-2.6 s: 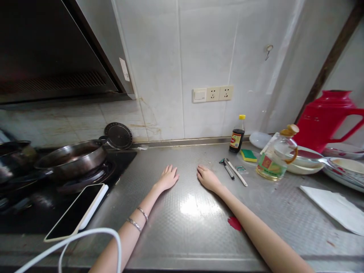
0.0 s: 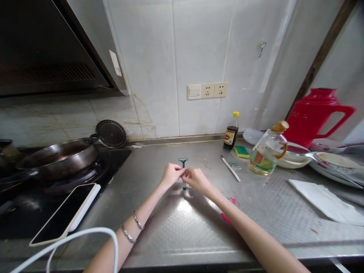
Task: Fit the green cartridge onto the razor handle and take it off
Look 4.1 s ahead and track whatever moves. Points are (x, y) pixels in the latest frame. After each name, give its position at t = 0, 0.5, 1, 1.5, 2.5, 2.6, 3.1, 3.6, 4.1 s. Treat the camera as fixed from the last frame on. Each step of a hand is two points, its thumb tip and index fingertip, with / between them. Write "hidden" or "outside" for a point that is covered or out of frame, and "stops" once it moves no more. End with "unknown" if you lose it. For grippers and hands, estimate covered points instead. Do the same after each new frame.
black and silver razor handle: (184, 174) (170, 175) stops
white toothbrush: (230, 168) (230, 168) (230, 169) (231, 169) (190, 175) (185, 177) (183, 180) stops
green and black razor head: (183, 160) (170, 162) (172, 165) (173, 165) (172, 165) (172, 165) (172, 165) hidden hidden
left hand: (186, 168)/(184, 175) (171, 168)/(169, 174) (173, 170)/(170, 174) (174, 169)/(170, 174) (168, 163)/(167, 170) (168, 163)/(167, 170) (170, 164)/(168, 171) (173, 164)/(170, 171) (174, 165)/(172, 172)
right hand: (184, 176)/(186, 180) (224, 162)/(226, 164) (230, 168)/(230, 168) (232, 169)/(232, 167) (192, 176)/(194, 181) (187, 178)/(189, 182) (204, 165)/(205, 165) (233, 169)/(233, 159) (228, 164)/(230, 156)

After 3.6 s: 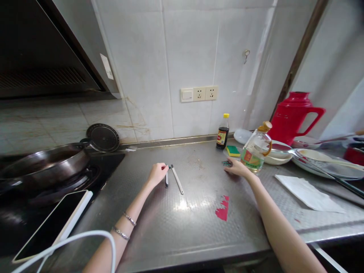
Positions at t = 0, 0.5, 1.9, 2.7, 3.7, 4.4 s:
green cartridge in clear case: (226, 163) (223, 160) (183, 169) stops
left hand: (168, 166)/(165, 173) (169, 167)/(167, 174) (183, 176)/(181, 168) (181, 172)/(180, 164) (171, 174)/(166, 181) (172, 174)/(168, 180)
right hand: (226, 168)/(225, 159) (220, 164)/(222, 156) (193, 177)/(194, 158) (194, 177)/(195, 178) (178, 181)/(181, 182) (186, 175)/(184, 162)

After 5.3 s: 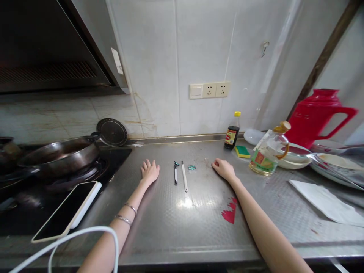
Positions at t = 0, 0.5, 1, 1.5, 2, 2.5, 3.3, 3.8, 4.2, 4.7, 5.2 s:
black and silver razor handle: (176, 174) (176, 174) (175, 174) (175, 172) (174, 165) (186, 167) (192, 168) (190, 170) (191, 171) (191, 171) (196, 166)
green and black razor head: (176, 164) (176, 164) (176, 164) (176, 164) (175, 154) (185, 153) (188, 154) (188, 159) (188, 160) (186, 162) (170, 164)
left hand: (158, 166)/(153, 162) (158, 166)/(154, 159) (178, 171)/(172, 176) (177, 176)/(173, 180) (176, 168)/(173, 174) (187, 170)/(185, 177) (174, 149)/(182, 151) (183, 152)/(194, 155) (184, 152)/(195, 155) (184, 154)/(195, 156) (170, 155)/(177, 159)
right hand: (213, 164)/(215, 167) (214, 164)/(216, 167) (215, 163)/(216, 166) (214, 164)/(216, 166) (209, 159)/(210, 163) (189, 163)/(183, 164) (189, 162)/(191, 166) (190, 162)/(189, 173) (191, 162)/(190, 175) (191, 161)/(191, 174) (196, 157)/(195, 169)

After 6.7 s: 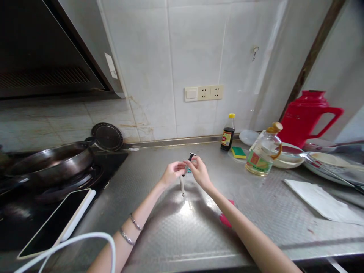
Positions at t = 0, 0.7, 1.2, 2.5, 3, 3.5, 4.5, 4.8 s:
black and silver razor handle: (187, 165) (173, 159) (176, 157) (176, 164) (175, 167) (177, 168) (176, 166) (176, 165)
white toothbrush: (182, 184) (181, 178) (181, 177) (194, 157) (192, 162) (192, 161) (193, 160) (204, 150)
left hand: (187, 171)/(187, 166) (178, 158)/(177, 159) (179, 160)/(179, 160) (180, 167)/(182, 164) (180, 169)/(181, 167) (181, 171)/(183, 168) (180, 169)/(181, 167) (179, 168)/(180, 164)
right hand: (188, 162)/(190, 161) (181, 182)/(181, 176) (184, 183)/(181, 174) (204, 162)/(198, 157) (201, 164)/(195, 161) (203, 164)/(196, 160) (203, 165)/(197, 161) (208, 158)/(203, 152)

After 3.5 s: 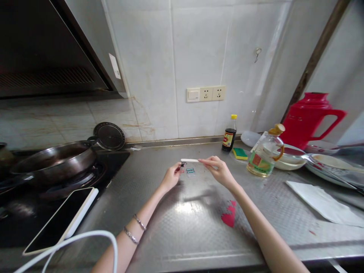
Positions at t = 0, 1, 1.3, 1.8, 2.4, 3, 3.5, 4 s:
black and silver razor handle: (179, 168) (178, 166) (178, 165) (182, 168) (180, 174) (183, 177) stops
white toothbrush: (196, 161) (197, 160) (207, 150) (198, 159) (195, 163) (195, 165) (197, 163) (198, 163)
left hand: (183, 171)/(185, 168) (182, 169)/(183, 167) (181, 168)/(182, 164) (185, 170)/(185, 168) (183, 175)/(183, 174) (186, 178)/(186, 178) stops
right hand: (205, 164)/(199, 160) (205, 165)/(199, 161) (210, 159)/(205, 153) (204, 165)/(201, 162) stops

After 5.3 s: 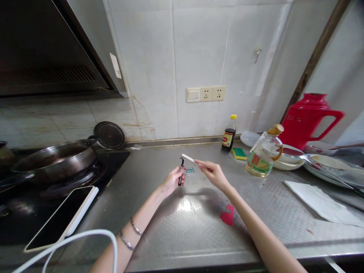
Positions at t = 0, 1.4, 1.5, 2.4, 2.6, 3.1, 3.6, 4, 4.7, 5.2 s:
white toothbrush: (195, 162) (197, 160) (197, 160) (197, 164) (201, 157) (194, 173) (193, 173) (191, 173) (190, 177) (192, 176)
left hand: (185, 170)/(186, 170) (186, 172)/(179, 169) (186, 172)/(179, 169) (187, 172)/(184, 170) stops
right hand: (201, 167)/(195, 162) (203, 166)/(197, 160) (203, 166)/(197, 161) (204, 169)/(198, 164) (206, 164)/(201, 159) (196, 175)/(193, 182) (193, 177)/(191, 185) (191, 177)/(189, 185) (190, 180)/(188, 188) (193, 179)/(190, 186)

